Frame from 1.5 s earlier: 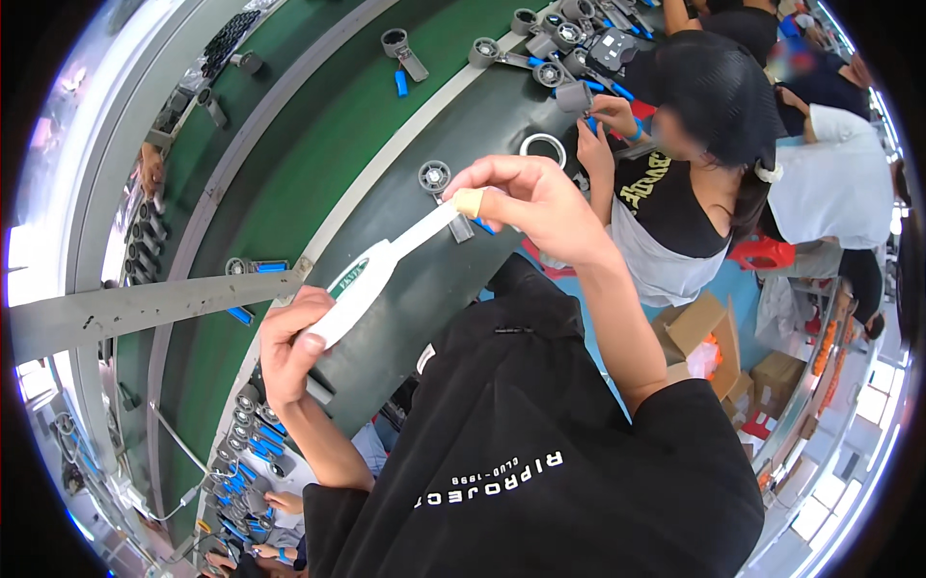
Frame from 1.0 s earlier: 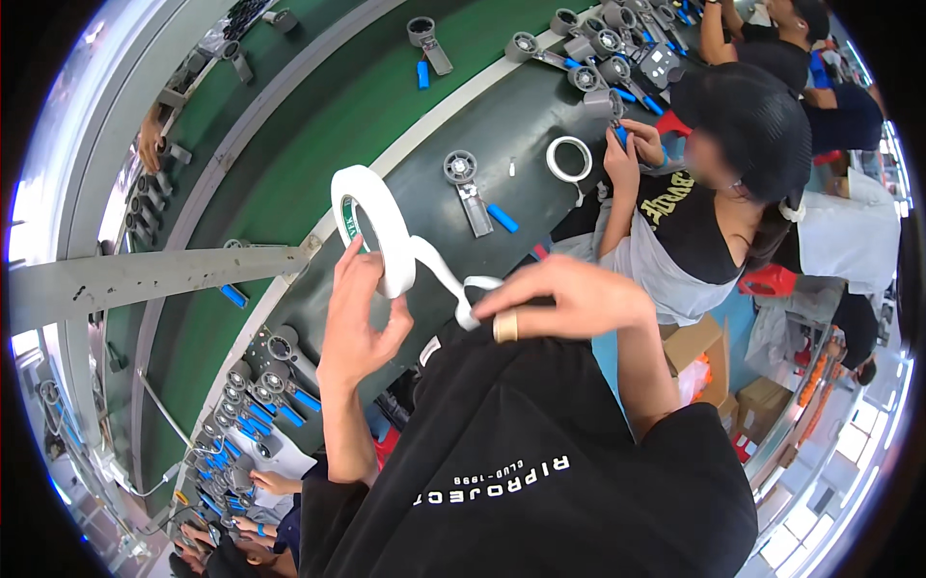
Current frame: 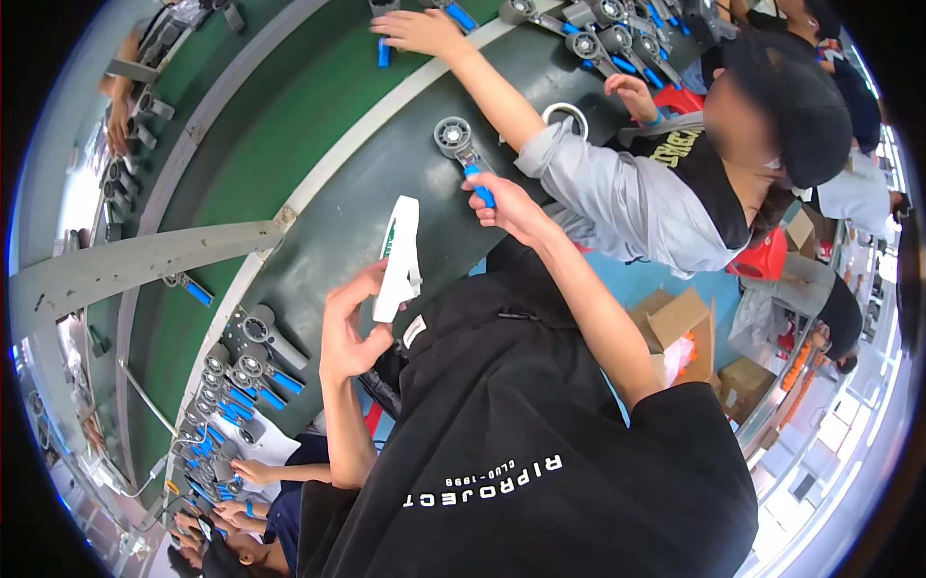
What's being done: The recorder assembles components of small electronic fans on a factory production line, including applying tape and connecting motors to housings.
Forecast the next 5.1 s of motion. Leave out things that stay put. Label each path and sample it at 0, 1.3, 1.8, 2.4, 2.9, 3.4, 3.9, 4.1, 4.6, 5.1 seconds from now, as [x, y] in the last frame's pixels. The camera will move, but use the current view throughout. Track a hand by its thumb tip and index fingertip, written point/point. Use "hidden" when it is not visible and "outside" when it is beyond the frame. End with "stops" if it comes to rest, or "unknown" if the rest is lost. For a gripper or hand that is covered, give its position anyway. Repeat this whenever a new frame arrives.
white tape roll: [396, 260] [421, 247] [417, 242] [448, 253] [449, 253] [439, 249] [450, 268] [459, 272] [461, 265] [457, 263]
blue battery: [480, 186] [474, 205] [468, 198] [473, 202] [474, 205] [475, 203] [477, 206] [469, 212] [458, 218] [451, 215]
left hand: [382, 326]/[394, 293] [423, 286]/[421, 268] [427, 276]/[419, 258] [434, 242]/[438, 229] [451, 233]/[455, 239] [446, 241]/[446, 235] [442, 246]/[454, 248] [439, 244]/[459, 247] [431, 231]/[453, 232] [426, 225]/[450, 227]
right hand: [476, 179]/[467, 191] [454, 207]/[459, 206] [451, 206]/[450, 198] [457, 214]/[452, 201] [458, 219]/[452, 205] [457, 214]/[454, 204] [484, 187]/[455, 198] [478, 189]/[449, 200] [466, 203]/[449, 204] [460, 209]/[447, 207]

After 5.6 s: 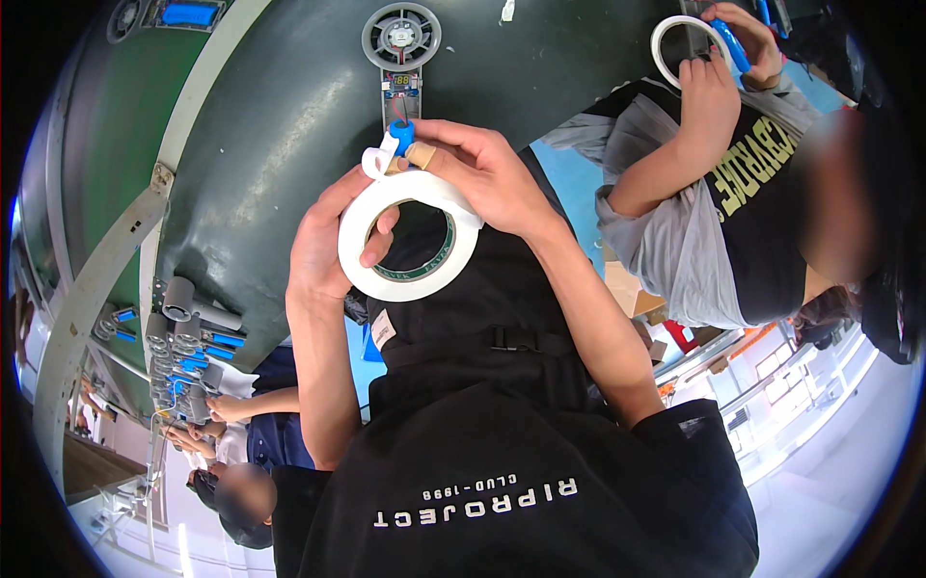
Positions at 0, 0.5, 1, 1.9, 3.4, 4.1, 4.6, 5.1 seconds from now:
white tape roll: [408, 236] [408, 239] [414, 245] [421, 240] [420, 227] [413, 218] [403, 209] [402, 210]
blue battery: [401, 139] [401, 136] [409, 140] [419, 128] [422, 132] [421, 141] stops
left hand: [361, 170]/[401, 167] [371, 167]/[403, 174] [385, 173]/[412, 185] [406, 183]/[422, 192] [411, 172]/[429, 177] [404, 188]/[410, 174] [405, 186]/[403, 177] [404, 186]/[401, 176]
right hand: [415, 151]/[394, 135] [413, 150]/[391, 140] [403, 177]/[397, 127] [419, 146]/[414, 119] [439, 130]/[422, 107] [420, 158]/[416, 136] [448, 146]/[448, 117] [450, 154]/[453, 133]

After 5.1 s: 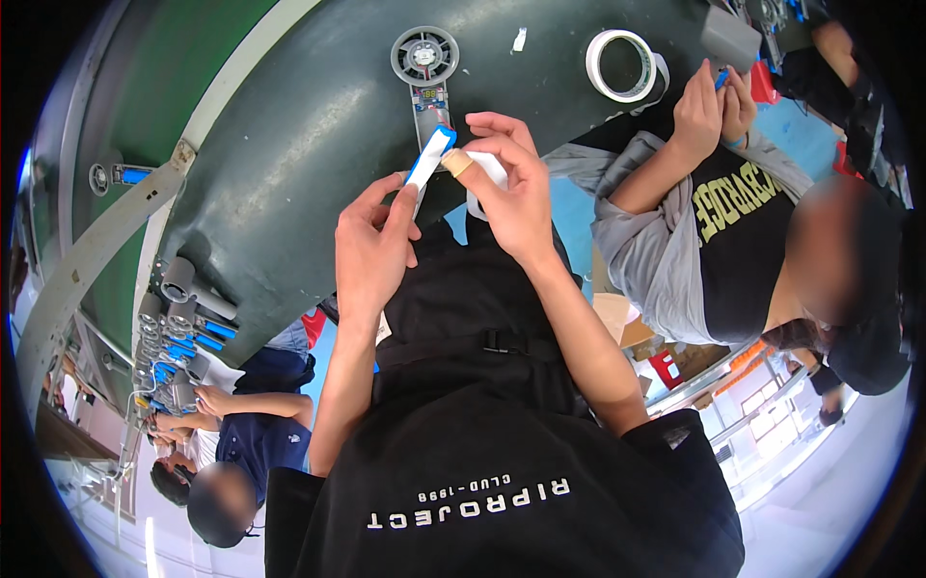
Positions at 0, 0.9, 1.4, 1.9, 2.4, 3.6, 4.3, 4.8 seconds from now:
white tape roll: [407, 212] [384, 209] [374, 207] [372, 204] [376, 207] [339, 208] [265, 188] [264, 196]
blue battery: [431, 156] [415, 156] [411, 161] [411, 159] [417, 159] [412, 162] [427, 161] [430, 169]
left hand: [411, 190]/[408, 183] [399, 197]/[396, 184] [394, 192]/[376, 183] [390, 191]/[373, 180] [392, 192]/[377, 179] [372, 182]/[363, 166] [286, 176]/[264, 159] [409, 199]/[404, 166]
right hand: [455, 164]/[460, 146] [428, 152]/[431, 125] [441, 172]/[439, 160] [480, 139]/[468, 198] [414, 176]/[414, 166] [401, 172]/[403, 155] [421, 166]/[414, 158] [422, 176]/[411, 176]

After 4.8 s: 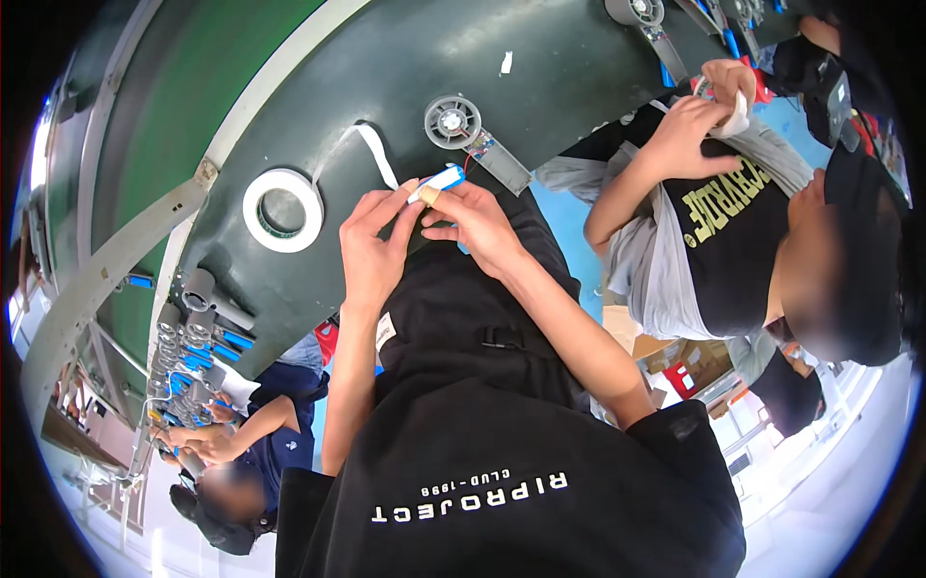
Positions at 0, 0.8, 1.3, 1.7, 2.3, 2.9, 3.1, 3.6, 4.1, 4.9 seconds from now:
gray handheld fan housing: [473, 143] [473, 143] [473, 143] [471, 141] [467, 141] [462, 136] [441, 150] [348, 245] [383, 293] [351, 323]
blue battery: [437, 184] [428, 173] [440, 180] [436, 180] [470, 181] [511, 186] [496, 227] [490, 397] [470, 448] [443, 453]
left hand: [418, 211]/[413, 182] [406, 191]/[402, 173] [420, 200]/[418, 187] [424, 205]/[421, 194] [450, 216]/[452, 200] [488, 203]/[481, 174] [465, 238]/[467, 188] [381, 362]/[400, 287] [367, 406]/[418, 310] [372, 428]/[410, 372]
right hand: [430, 190]/[420, 191] [465, 198]/[413, 204] [544, 183]/[533, 184] [496, 182]/[490, 171] [478, 175]/[468, 183] [523, 178]/[504, 178] [505, 226]/[493, 202] [487, 414]/[484, 373] [474, 463]/[475, 435] [445, 462]/[444, 436]

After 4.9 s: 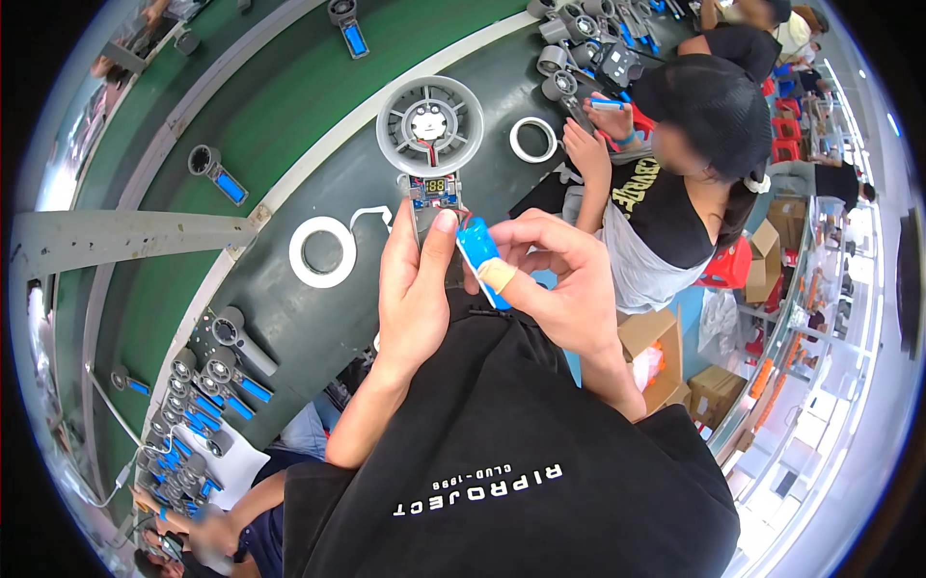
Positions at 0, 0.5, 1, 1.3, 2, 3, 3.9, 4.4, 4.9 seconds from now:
gray handheld fan housing: [433, 175] [451, 170] [447, 169] [446, 167] [449, 166] [443, 160] [422, 155] [397, 161] [423, 167]
blue battery: [486, 263] [484, 247] [475, 233] [466, 232] [471, 229] [460, 224] [444, 220] [424, 235] [440, 243]
left hand: [446, 213]/[461, 201] [459, 266]/[463, 191] [464, 281]/[460, 189] [466, 277]/[466, 192] [463, 287]/[463, 190] [466, 302]/[463, 180] [446, 292]/[439, 177] [430, 228]/[428, 176] [450, 239]/[451, 189]
right hand: [489, 271]/[485, 241] [486, 262]/[488, 227] [481, 253]/[487, 219] [474, 250]/[479, 217] [481, 246]/[486, 208] [473, 245]/[480, 209] [459, 247]/[463, 202] [475, 240]/[467, 199] [461, 218]/[461, 201]

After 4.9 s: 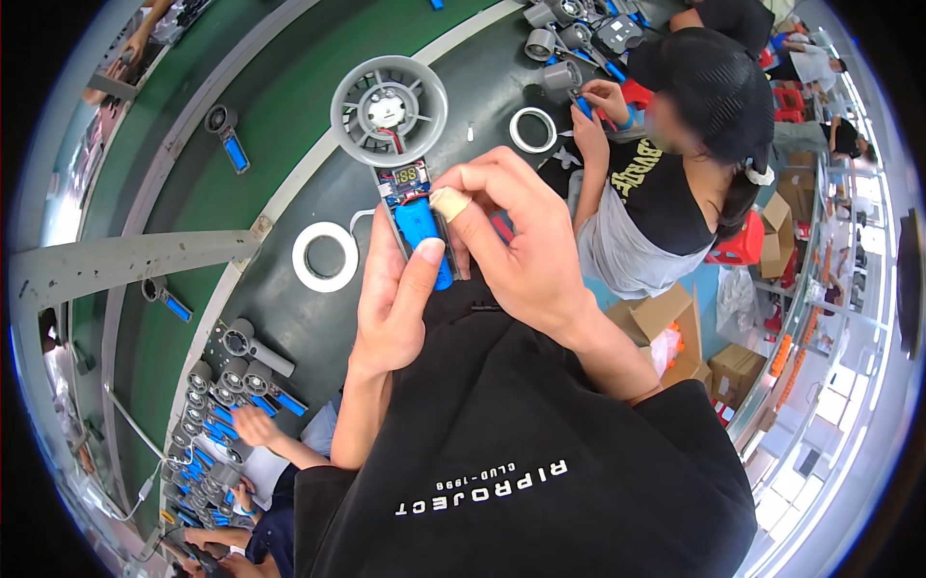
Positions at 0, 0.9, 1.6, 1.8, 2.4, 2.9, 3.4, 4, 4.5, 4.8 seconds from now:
gray handheld fan housing: [401, 166] [381, 168] [400, 170] [403, 170] [418, 175] [406, 173] [371, 168] [379, 170] [373, 167] [375, 150]
blue battery: [422, 240] [409, 230] [419, 238] [423, 237] [437, 237] [425, 239] [399, 235] [405, 229] [402, 230] [404, 218]
left hand: [430, 235]/[431, 185] [420, 232]/[407, 187] [429, 241]/[414, 190] [431, 243]/[418, 188] [446, 244]/[419, 183] [440, 241]/[424, 187] [416, 238]/[394, 180] [416, 234]/[391, 171] [415, 234]/[389, 171] [411, 210]/[399, 161]
right hand: [440, 213]/[439, 197] [445, 229]/[427, 199] [451, 234]/[433, 200] [455, 231]/[437, 199] [473, 227]/[457, 191] [455, 231]/[438, 201] [442, 245]/[423, 204] [439, 226]/[424, 192] [432, 221]/[418, 187] [457, 203]/[448, 173]

